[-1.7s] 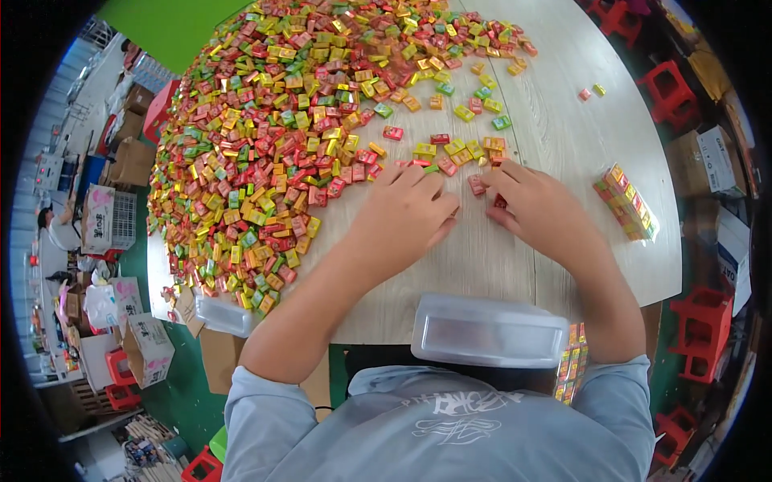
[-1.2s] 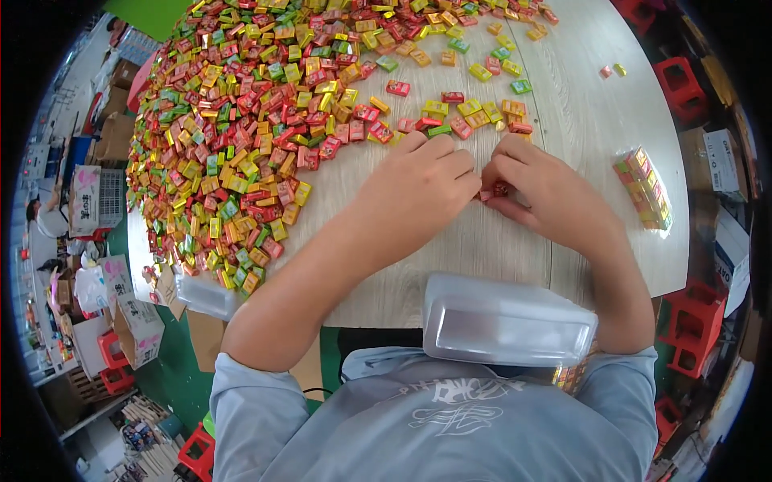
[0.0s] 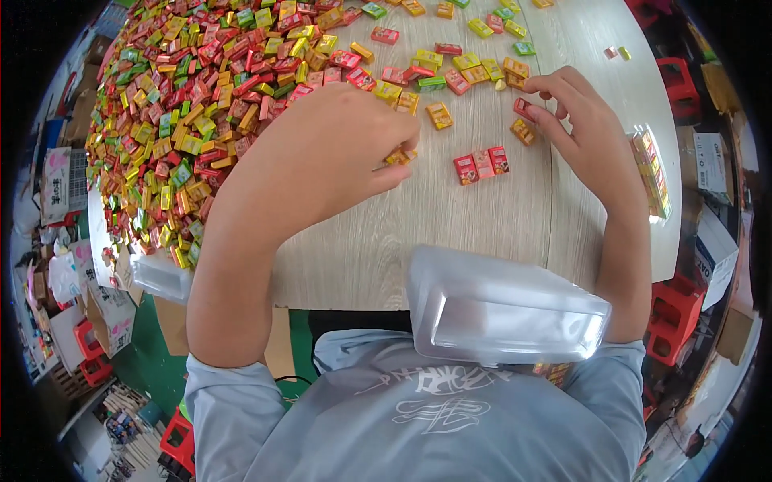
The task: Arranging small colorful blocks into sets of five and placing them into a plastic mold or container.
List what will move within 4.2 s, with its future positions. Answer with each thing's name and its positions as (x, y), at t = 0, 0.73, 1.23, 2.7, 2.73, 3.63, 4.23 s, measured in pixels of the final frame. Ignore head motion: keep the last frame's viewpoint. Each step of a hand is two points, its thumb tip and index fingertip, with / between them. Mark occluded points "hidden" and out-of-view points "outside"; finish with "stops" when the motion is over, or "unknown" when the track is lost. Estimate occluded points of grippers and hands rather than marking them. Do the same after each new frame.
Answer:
left hand: (396, 173)/(394, 151) (419, 190)/(416, 159) (438, 195)/(435, 161) (422, 133)/(421, 90) (422, 127)/(422, 86) (413, 89)/(431, 64) (400, 145)/(399, 114)
right hand: (535, 109)/(531, 91) (528, 162)/(525, 138) (514, 170)/(509, 142) (510, 143)/(503, 109) (510, 138)/(502, 105) (515, 124)/(503, 104) (524, 140)/(513, 118)

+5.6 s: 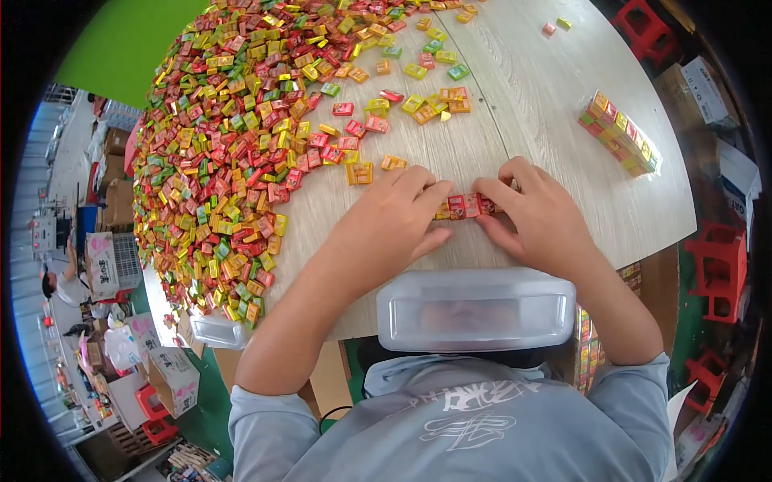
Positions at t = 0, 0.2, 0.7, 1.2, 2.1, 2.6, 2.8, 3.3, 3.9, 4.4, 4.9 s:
row of colorful blocks, mostly red: (467, 206) (469, 203) (491, 244) (488, 303) (485, 294) (496, 297) (563, 220) (622, 118) (629, 128) stops
left hand: (444, 234)/(448, 193) (449, 223)/(453, 188) (449, 268)/(454, 212) (454, 326)/(440, 280) (452, 312)/(452, 284) (458, 310)/(416, 243) (459, 313)/(399, 232) (368, 260)/(332, 198) (362, 194)/(361, 177) (351, 201)/(337, 183) (375, 201)/(366, 179)
right hand: (487, 219)/(483, 193) (485, 216)/(481, 189) (524, 258)/(525, 218) (525, 320)/(536, 285) (511, 316)/(517, 284) (528, 323)/(543, 294) (604, 257)/(616, 234) (644, 144)/(645, 132) (420, 175)/(410, 161) (423, 216)/(420, 201) (405, 208)/(393, 181)

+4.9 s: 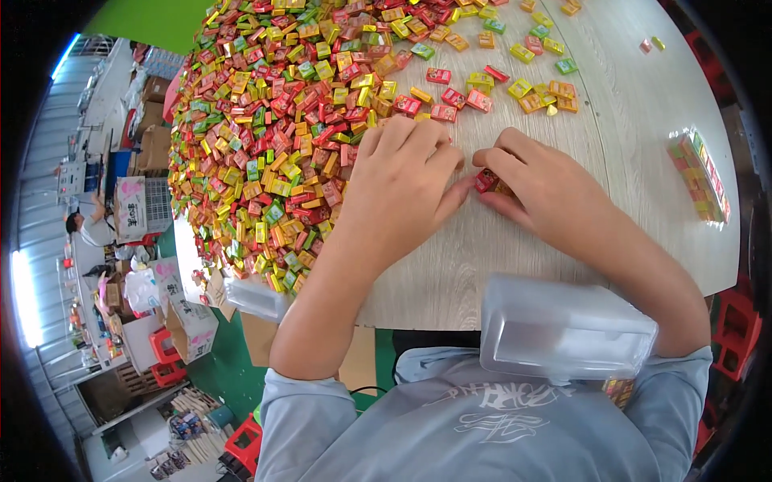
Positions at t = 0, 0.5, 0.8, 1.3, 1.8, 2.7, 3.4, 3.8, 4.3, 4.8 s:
row of red, yellow, orange and green blocks: (487, 181) (495, 173) (495, 181) (496, 182) (496, 182) (496, 182) (501, 183) (505, 184) stops
left hand: (460, 184)/(455, 158) (463, 204)/(465, 191) (467, 206)/(470, 186) (442, 171)/(434, 147) (448, 195)/(449, 179) (461, 203)/(461, 167) (469, 208)/(467, 168) (430, 202)/(428, 171) (424, 203)/(436, 175) (438, 207)/(443, 174)
right hand: (491, 198)/(485, 166) (509, 190)/(504, 171) (508, 197)/(499, 172) (519, 139)/(496, 107) (537, 163)/(543, 157) (586, 73)/(576, 59) (560, 185)/(557, 174) (564, 133)/(550, 112) (559, 201)/(540, 162) (565, 208)/(537, 162)

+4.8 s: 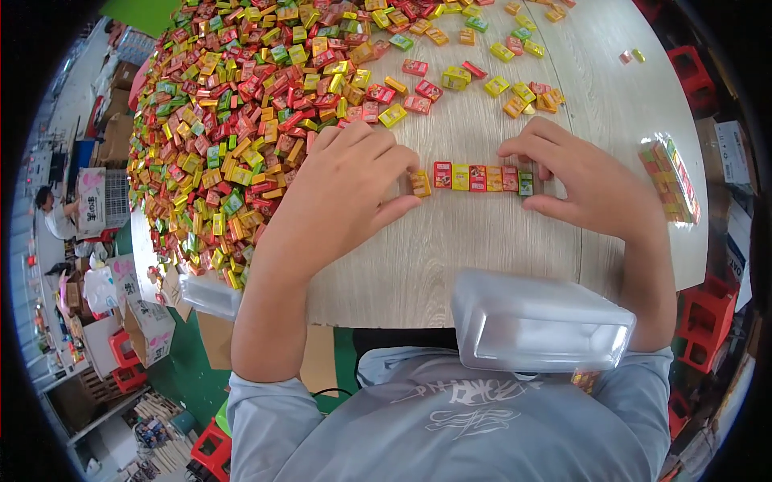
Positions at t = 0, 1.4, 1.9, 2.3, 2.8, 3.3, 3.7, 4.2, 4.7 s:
stack of clear plastic trays: (543, 322) (543, 322) (543, 322) (543, 322) (530, 321) (537, 315) (533, 307) (545, 306) (545, 311)
row of red, yellow, orange and green blocks: (479, 178) (508, 130) (558, 326) (554, 297) (551, 311) (558, 312) (554, 323) (712, 180) (679, 171)
left hand: (405, 201)/(412, 167) (487, 170)/(482, 128) (504, 330)/(540, 298) (490, 329)/(508, 280) (494, 307)/(517, 281) (515, 303)/(527, 249) (511, 305)/(499, 230) (505, 305)/(480, 221) (500, 317)/(485, 233)
right hand: (534, 205)/(508, 159) (533, 156)/(527, 120) (577, 334)/(604, 305) (565, 340)/(591, 318) (554, 326)/(571, 286) (555, 326)/(568, 296) (550, 332)/(569, 303) (707, 204)/(712, 189) (688, 185)/(692, 175)

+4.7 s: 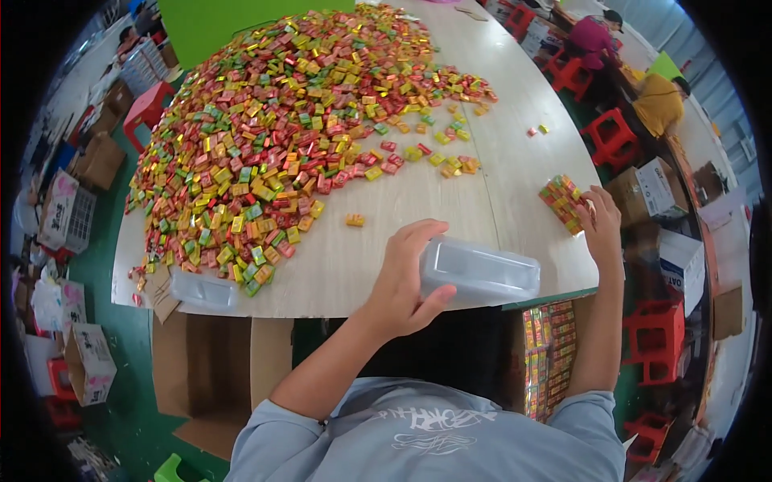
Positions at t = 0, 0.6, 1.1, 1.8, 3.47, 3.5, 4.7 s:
left hand: (449, 287)/(433, 226) (361, 235)/(348, 223) (410, 215)/(406, 200) (408, 217)/(413, 187) (409, 218)/(418, 197) (408, 218)/(417, 196) (404, 212)/(398, 192)
right hand: (582, 204)/(585, 196) (473, 170)/(477, 163) (476, 157)/(478, 154) (491, 170)/(492, 166) (500, 189)/(490, 180) (496, 197)/(487, 187) (439, 199)/(427, 192)

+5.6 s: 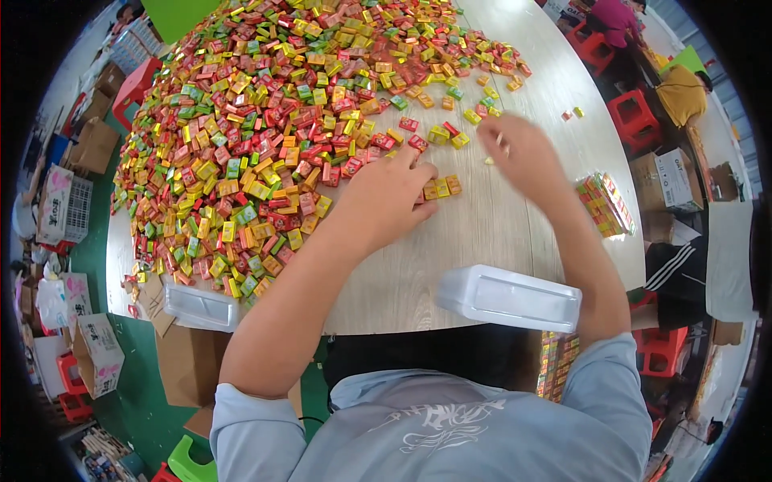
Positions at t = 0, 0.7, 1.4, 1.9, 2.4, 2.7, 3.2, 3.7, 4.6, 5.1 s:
row of colorful blocks, mostly yellow and orange: (442, 187) (442, 187) (441, 187) (434, 189) (435, 189) (434, 188) (450, 184) (452, 179) (517, 290) (505, 286)
left hand: (429, 209)/(426, 177) (433, 206)/(429, 177) (433, 206)/(428, 177) (424, 207)/(423, 178) (425, 207)/(424, 180) (425, 207)/(423, 180) (430, 201)/(430, 175) (440, 195)/(443, 167) (481, 317)/(486, 269) (480, 316)/(472, 243)
right hand: (479, 145)/(482, 136) (505, 121)/(506, 114) (481, 108)/(487, 96) (487, 107)/(490, 85) (481, 106)/(482, 92) (485, 111)/(484, 100) (464, 196)/(458, 174) (467, 193)/(469, 171) (523, 333)/(556, 295) (503, 321)/(537, 299)

